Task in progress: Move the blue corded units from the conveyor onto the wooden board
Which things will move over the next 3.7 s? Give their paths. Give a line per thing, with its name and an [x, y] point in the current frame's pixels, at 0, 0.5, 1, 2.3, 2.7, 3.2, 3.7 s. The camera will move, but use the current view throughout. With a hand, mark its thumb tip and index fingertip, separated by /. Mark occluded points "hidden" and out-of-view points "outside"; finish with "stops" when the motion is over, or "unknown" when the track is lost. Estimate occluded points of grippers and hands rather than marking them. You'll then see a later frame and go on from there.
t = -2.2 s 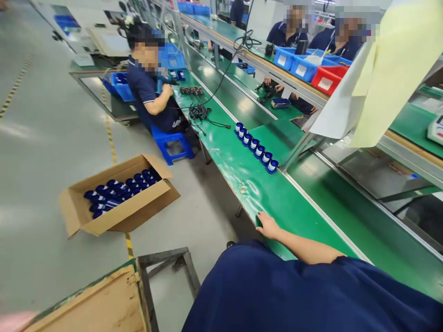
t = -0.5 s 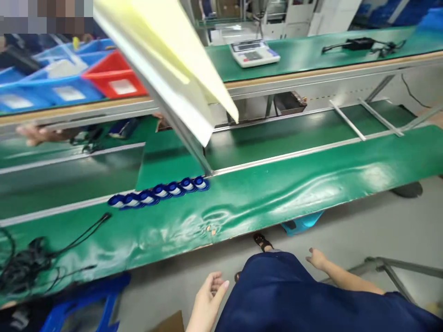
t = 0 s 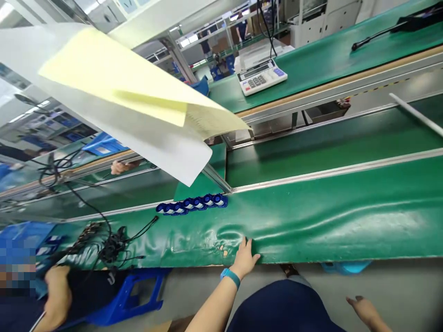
thin pale stick: hidden hidden hidden [122, 163] [121, 168] [171, 182] [208, 193]
left hand: [257, 257]/[249, 241] [217, 263]/[217, 254] [122, 220]/[135, 211] [108, 176]/[114, 165] [99, 176]/[109, 170] [144, 187]/[158, 190] [158, 244]/[159, 254]

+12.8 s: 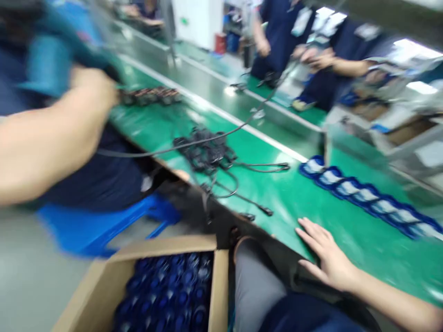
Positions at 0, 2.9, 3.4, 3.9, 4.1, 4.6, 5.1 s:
blue plastic housing with white label: hidden hidden hidden hidden [200, 316] [344, 220] [356, 216]
blue plastic housing with white label: hidden hidden hidden hidden [157, 273] [319, 193] [322, 187]
right hand: [304, 259]/[298, 230] [298, 262]/[292, 228] [295, 261]/[289, 227] [294, 259]/[288, 227] [294, 261]/[288, 228] [356, 231]/[354, 219] [352, 227]/[347, 219]

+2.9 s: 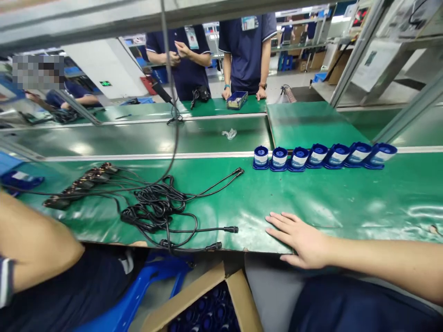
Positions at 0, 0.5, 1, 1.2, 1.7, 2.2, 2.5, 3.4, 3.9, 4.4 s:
blue plastic housing with white label: hidden hidden hidden outside [301, 196] [310, 185] [316, 184] [316, 184] hidden hidden
blue plastic housing with white label: hidden hidden hidden outside [276, 180] [275, 173] stops
right hand: [284, 259]/[265, 230] [280, 261]/[263, 230] [280, 258]/[263, 230] [280, 260]/[263, 231] [325, 193]/[321, 182] [320, 191]/[315, 186] [321, 191]/[316, 188] [327, 199]/[319, 196] [436, 257]/[428, 239] [413, 249]/[423, 234]

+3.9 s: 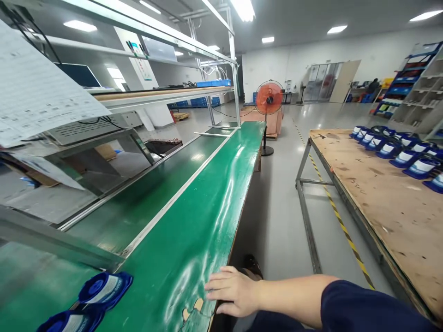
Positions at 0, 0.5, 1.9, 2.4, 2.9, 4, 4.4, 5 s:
right hand: [214, 316]/[206, 298] [207, 324]/[202, 296] outside outside outside outside outside outside

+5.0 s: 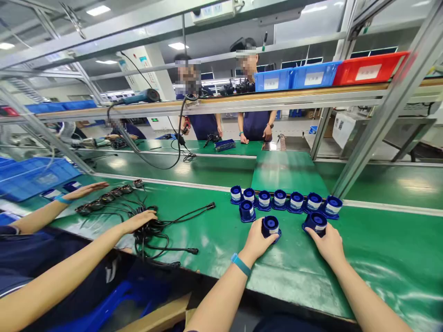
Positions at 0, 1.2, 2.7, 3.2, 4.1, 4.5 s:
blue plastic housing with white label: [316, 224] [323, 221] [330, 221] [330, 221] [326, 246] [332, 251]
blue plastic housing with white label: [271, 227] [271, 228] [282, 239] stops
copper-wound motor stator with black cord: hidden hidden [228, 241] [412, 238] [337, 238] [335, 245]
left hand: [276, 236]/[269, 220] [276, 234]/[266, 221] [258, 314]/[258, 300] outside/[396, 330] [337, 252]/[328, 236] [334, 251]/[328, 237]
right hand: [307, 227]/[316, 228] [312, 228]/[322, 224] [230, 255]/[228, 252] [425, 256]/[410, 245] [336, 246]/[335, 244] [330, 252]/[336, 233]

